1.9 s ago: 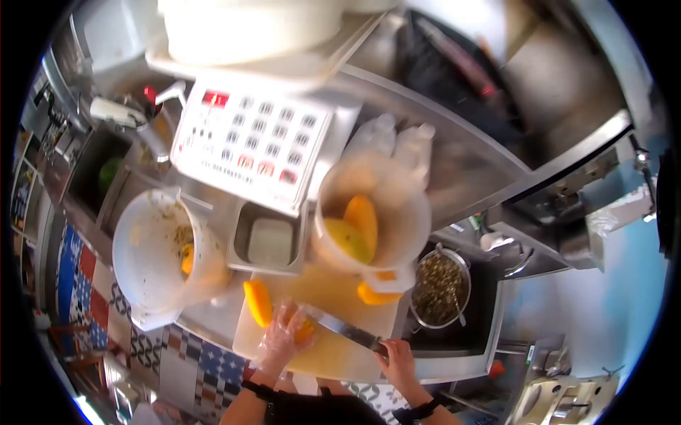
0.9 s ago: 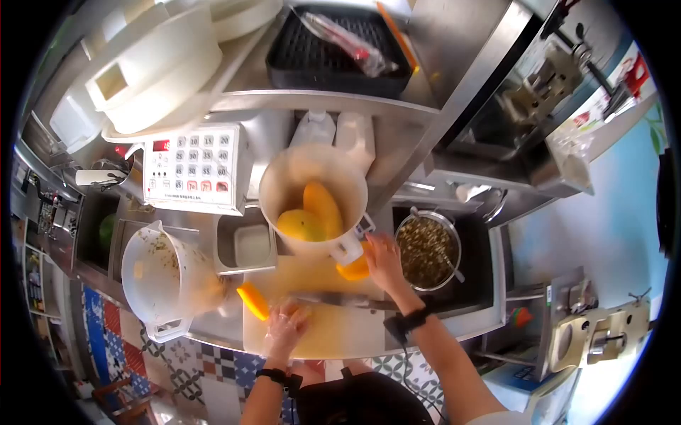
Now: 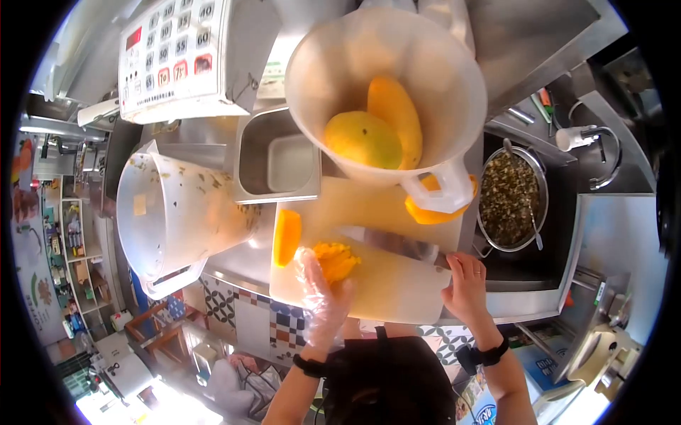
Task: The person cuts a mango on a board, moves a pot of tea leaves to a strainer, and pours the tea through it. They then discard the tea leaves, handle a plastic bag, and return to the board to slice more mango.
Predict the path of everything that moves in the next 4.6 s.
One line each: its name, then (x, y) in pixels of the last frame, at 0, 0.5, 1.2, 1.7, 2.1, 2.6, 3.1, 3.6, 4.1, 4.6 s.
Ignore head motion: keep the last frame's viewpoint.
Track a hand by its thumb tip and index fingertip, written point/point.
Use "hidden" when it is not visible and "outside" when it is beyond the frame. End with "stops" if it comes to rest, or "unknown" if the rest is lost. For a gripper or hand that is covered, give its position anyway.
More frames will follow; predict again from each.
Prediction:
kitchen knife with dark handle: (410, 248) (388, 278) (344, 298) (366, 315) (401, 290) (379, 289) (357, 313) (372, 296) (372, 304) (383, 288)
bunch of diced mango: (334, 261) (350, 257) (317, 254) (290, 260) (257, 170) (287, 153) stops
bunch of diced mango: hidden hidden hidden (335, 265) (335, 265) (335, 265) (330, 259) (326, 253) (282, 168) (282, 168)
left hand: (348, 281)/(313, 257) (362, 260)/(338, 234) (310, 258)/(296, 244) (253, 243)/(266, 230) (213, 160)/(236, 142) (324, 257)/(317, 234) (336, 256)/(326, 236) (290, 237)/(305, 218) (214, 180)/(241, 150) (329, 289)/(322, 270)
right hand: (454, 284)/(453, 261) (403, 316)/(413, 311) (352, 335)/(364, 326) (378, 358)/(391, 351) (415, 337)/(424, 330) (392, 334)/(401, 321) (354, 333)/(362, 319) (400, 347)/(406, 332) (394, 349)/(402, 336) (396, 328)/(403, 320)

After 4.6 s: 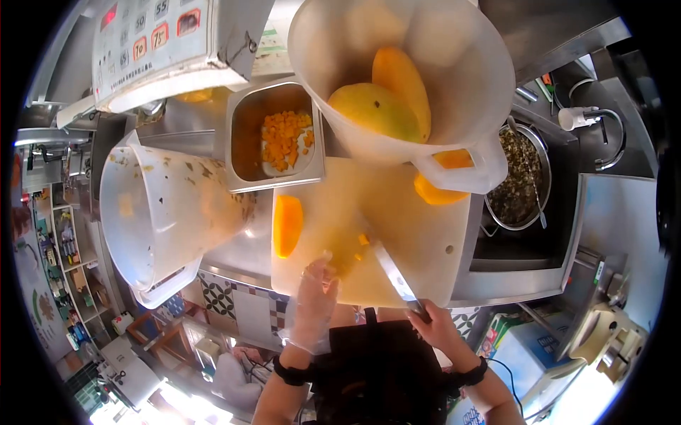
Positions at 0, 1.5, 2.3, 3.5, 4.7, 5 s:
kitchen knife with dark handle: (394, 274) (381, 237) (340, 223) stops
left hand: (337, 279)/(328, 259) (199, 268)/(226, 247) (309, 339)/(297, 315) outside/(313, 413) (488, 413)/(487, 398) (535, 397)/(534, 381)
right hand: (410, 315)/(415, 306) (412, 298)/(422, 283) (291, 371)/(285, 368) (258, 392)/(263, 389) outside/(435, 424) (513, 401)/(515, 398)

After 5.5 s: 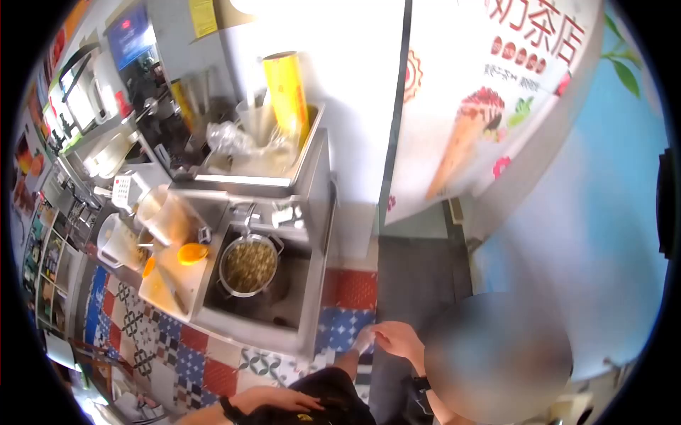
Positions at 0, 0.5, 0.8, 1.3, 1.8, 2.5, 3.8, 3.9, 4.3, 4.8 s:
printed door curtain: (479, 106) (467, 75) (472, 76) (539, 213) stops
left hand: (309, 412)/(324, 409) (389, 209)/(392, 205) (421, 169)/(418, 170) (388, 107)/(384, 111) (362, 68)/(359, 69) (338, 91)/(337, 95) (293, 50)/(293, 51) (293, 42)/(293, 42) (304, 45)/(304, 46) (310, 38)/(310, 39)
right hand: (378, 335)/(374, 330) (422, 146)/(416, 137) (450, 101)/(448, 87) (405, 53)/(404, 52) (422, 68)/(422, 68) (374, 67)/(375, 69) (332, 48)/(332, 49) (336, 47)/(336, 48) (339, 52)/(339, 52) (325, 50)/(325, 53)

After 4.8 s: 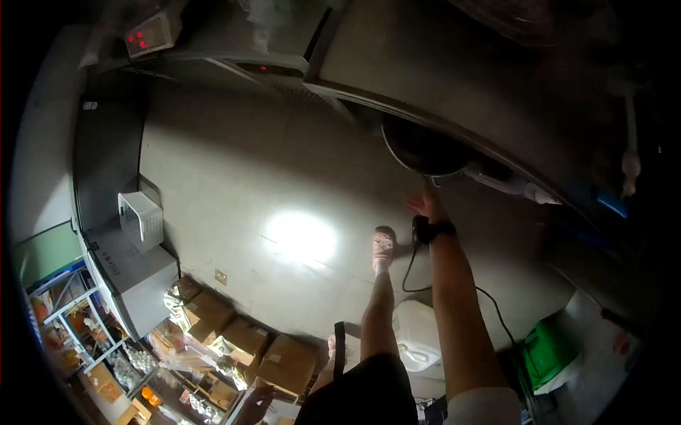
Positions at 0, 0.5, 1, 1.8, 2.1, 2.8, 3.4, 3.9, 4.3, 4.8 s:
large steel stockpot: (426, 147) (430, 171) (407, 339) outside outside outside outside outside stops
left hand: (268, 398)/(269, 389) (271, 395)/(272, 388) (247, 345)/(250, 338) outside outside outside outside outside outside outside
right hand: (422, 175)/(419, 184) (429, 200)/(425, 194) (409, 414)/(415, 398) outside outside outside outside outside outside outside

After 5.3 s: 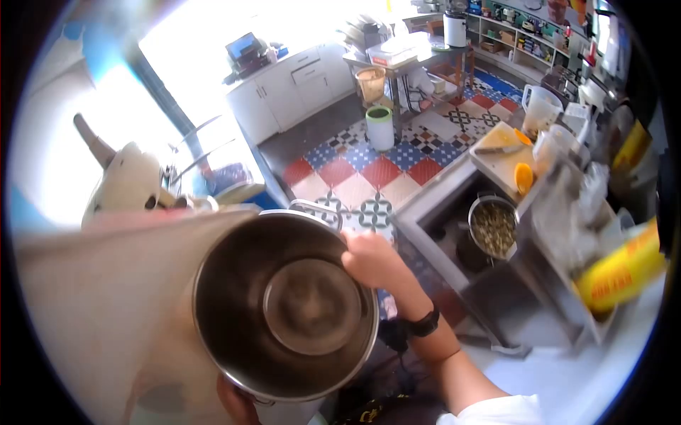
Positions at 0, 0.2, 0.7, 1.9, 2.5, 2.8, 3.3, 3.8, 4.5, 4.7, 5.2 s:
printed door curtain: (117, 319) (183, 262) hidden hidden hidden hidden hidden hidden hidden hidden hidden
large steel stockpot: (286, 306) (303, 201) (306, 116) (312, 65) (317, 76) (337, 92) (350, 103) stops
left hand: (225, 372)/(237, 370) (231, 275)/(239, 274) (268, 141)/(267, 148) (303, 66)/(298, 69) (293, 61)/(293, 60) (293, 77)/(293, 78) (296, 89)/(298, 91) (297, 90)/(299, 92) (321, 63)/(323, 65) (341, 67)/(342, 73) (357, 75)/(358, 78)
right hand: (351, 252)/(351, 245) (359, 171)/(360, 169) (352, 114)/(356, 115) (326, 89)/(326, 93) (320, 89)/(321, 89) (338, 104)/(338, 105) (352, 115)/(352, 115) (354, 116)/(355, 117) (362, 96)/(363, 95) (378, 77)/(380, 76) (384, 53)/(387, 54)

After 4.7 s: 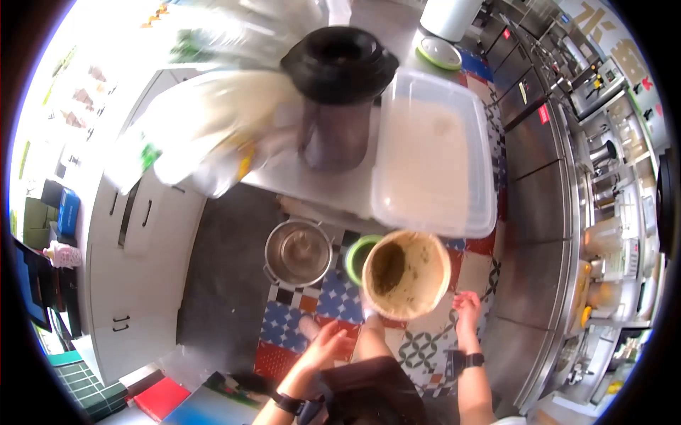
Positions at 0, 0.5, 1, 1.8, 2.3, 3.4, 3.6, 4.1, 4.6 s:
cloth tea strainer with metal handle: (405, 275) (401, 279) (387, 263) (391, 256) (384, 266) (277, 255) (279, 254) stops
translucent lidded plastic box: (434, 155) (426, 156) (437, 144) (442, 175) stops
left hand: (342, 336)/(334, 323) (382, 303)/(374, 296) (352, 275)/(346, 268) (349, 250)/(343, 245) (329, 282)/(319, 270) (290, 401)/(288, 401) (300, 396)/(299, 395) (292, 384)/(292, 381) (307, 366)/(306, 360)
right hand: (461, 303)/(460, 295) (479, 235)/(470, 220) (508, 192)/(494, 188) (444, 238)/(446, 230) (438, 270)/(444, 272) (302, 270)/(307, 274) (304, 271)/(307, 272) (339, 271)/(341, 266) (492, 215)/(480, 215)

